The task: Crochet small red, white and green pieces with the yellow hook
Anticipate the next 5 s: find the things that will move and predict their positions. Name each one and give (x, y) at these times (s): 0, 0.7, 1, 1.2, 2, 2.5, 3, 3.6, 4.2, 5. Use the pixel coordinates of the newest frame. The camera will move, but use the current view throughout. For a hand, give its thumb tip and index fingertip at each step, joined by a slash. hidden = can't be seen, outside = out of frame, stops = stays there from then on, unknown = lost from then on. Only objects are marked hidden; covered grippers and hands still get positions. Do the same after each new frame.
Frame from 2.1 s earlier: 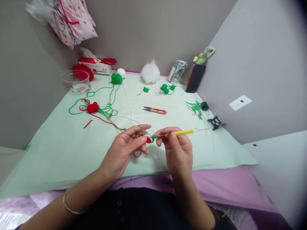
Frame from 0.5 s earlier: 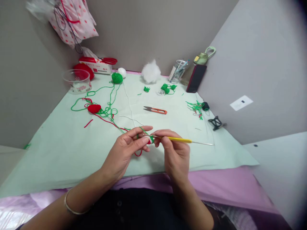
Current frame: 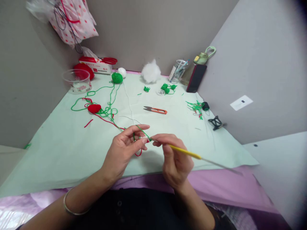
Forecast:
yellow crochet hook: (185, 152) (179, 142) (187, 143) (177, 137) hidden outside (186, 170) (203, 168) (170, 159) (176, 149)
small red, white and green crochet piece: (148, 140) (150, 141) (145, 135) (149, 138) (129, 172) (126, 179) (138, 166) (135, 163) (136, 162) (137, 161)
left hand: (150, 137)/(149, 127) (153, 138)/(151, 125) (149, 132)/(150, 126) (151, 135)/(151, 125) (138, 174)/(139, 144) (138, 184)/(138, 133) (141, 171)/(140, 136) (139, 168)/(145, 141) (137, 159)/(139, 144) (136, 157)/(139, 141)
right hand: (165, 145)/(156, 139) (159, 138)/(152, 135) (166, 137)/(159, 133) (162, 133)/(154, 133) unknown

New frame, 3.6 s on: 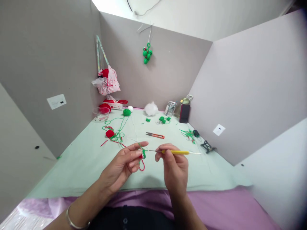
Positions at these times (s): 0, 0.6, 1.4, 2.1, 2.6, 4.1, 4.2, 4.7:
yellow crochet hook: (176, 152) (162, 153) (164, 146) (165, 169) (164, 152) (159, 176) (150, 175) (158, 165)
left hand: (146, 152)/(148, 144) (144, 153)/(145, 148) (144, 151)/(145, 145) (143, 154)/(141, 145) (143, 151)/(144, 142) stops
right hand: (165, 149)/(160, 149) (150, 152)/(144, 153) (159, 145)/(152, 148) (150, 161)/(142, 156) (154, 150)/(148, 150) (147, 161)/(140, 156) (146, 160)/(139, 155) (146, 155)/(141, 150)

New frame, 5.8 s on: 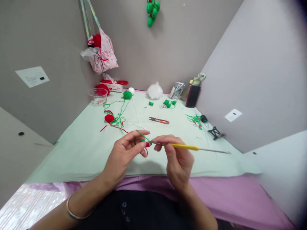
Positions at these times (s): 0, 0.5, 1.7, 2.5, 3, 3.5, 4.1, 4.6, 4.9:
yellow crochet hook: (184, 146) (159, 175) (174, 136) (169, 171) (172, 144) (176, 138) (176, 136) (175, 162) (165, 172)
right hand: (165, 142)/(157, 141) (150, 152)/(142, 147) (164, 136)/(158, 137) (151, 152)/(143, 147) (157, 140)/(150, 139) (164, 137)/(156, 137) (165, 136)/(157, 138) (155, 152)/(147, 148) (149, 151)/(142, 145)

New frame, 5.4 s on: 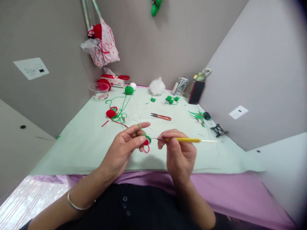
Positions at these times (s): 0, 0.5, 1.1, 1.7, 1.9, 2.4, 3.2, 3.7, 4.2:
yellow crochet hook: (185, 140) (180, 140) (170, 152) (180, 142) (173, 136) (179, 133) (157, 156) (178, 133) (184, 130)
left hand: (148, 136)/(150, 124) (152, 139)/(152, 123) (152, 136)/(150, 123) (150, 132)/(152, 124) (153, 135)/(151, 122) (153, 132)/(149, 117) (151, 130)/(152, 125) (155, 133)/(152, 120) (154, 136)/(155, 124)
right hand: (169, 137)/(162, 136) (165, 138)/(159, 136) (153, 141)/(147, 137) (161, 136)/(156, 132) (159, 131)/(153, 130) (163, 133)/(156, 130) (152, 139)/(145, 134) (163, 130)/(157, 129) (174, 129)/(167, 131)

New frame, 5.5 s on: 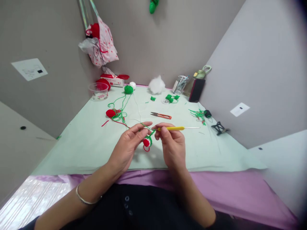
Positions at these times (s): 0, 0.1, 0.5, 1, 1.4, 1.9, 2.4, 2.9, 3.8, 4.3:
yellow crochet hook: (173, 128) (170, 132) (138, 80) (130, 69) (135, 75) (165, 126) (176, 135) (185, 122) (168, 165) (163, 162)
small red, white and green crochet piece: (148, 141) (145, 142) (118, 98) (109, 84) (114, 90) (140, 137) (149, 145) (147, 138) (146, 133) (149, 135)
orange thread snips: (162, 116) (162, 116) (160, 115) (147, 104) (127, 111) (164, 112) stops
left hand: (152, 129)/(153, 124) (151, 128)/(151, 127) (118, 84)/(118, 80) (111, 74)/(116, 64) (115, 78)/(118, 74) (149, 124)/(147, 126) (153, 140)/(154, 126) (150, 132)/(150, 127) (148, 131)/(144, 126) (147, 133)/(147, 128)
right hand: (160, 128)/(155, 129) (158, 130)/(152, 129) (160, 115)/(159, 110) (145, 107)/(146, 107) (127, 111)/(130, 117) (155, 129)/(148, 124) (158, 130)/(154, 126) (177, 118)/(172, 122) (152, 148)/(145, 140) (154, 144)/(148, 139)

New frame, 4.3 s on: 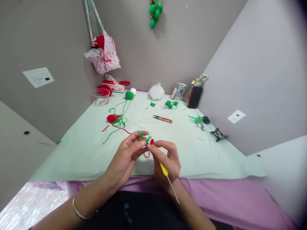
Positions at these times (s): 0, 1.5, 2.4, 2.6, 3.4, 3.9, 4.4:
yellow crochet hook: (164, 169) (173, 147) (177, 143) (177, 143) (174, 151) (176, 152) (177, 148)
small red, white and green crochet piece: (150, 141) (152, 147) (157, 149) (155, 146) (156, 141) (155, 143) (158, 151)
left hand: (148, 139)/(148, 134) (154, 144)/(152, 129) (160, 152)/(156, 149) (154, 140)/(152, 145) (155, 140)/(149, 141) (159, 145)/(159, 141) (159, 146)/(155, 148)
right hand: (154, 150)/(149, 145) (164, 145)/(159, 143) (163, 140)/(158, 140) (164, 140)/(159, 139) (159, 144)/(161, 139) (159, 143)/(159, 143) (161, 147)/(165, 146)

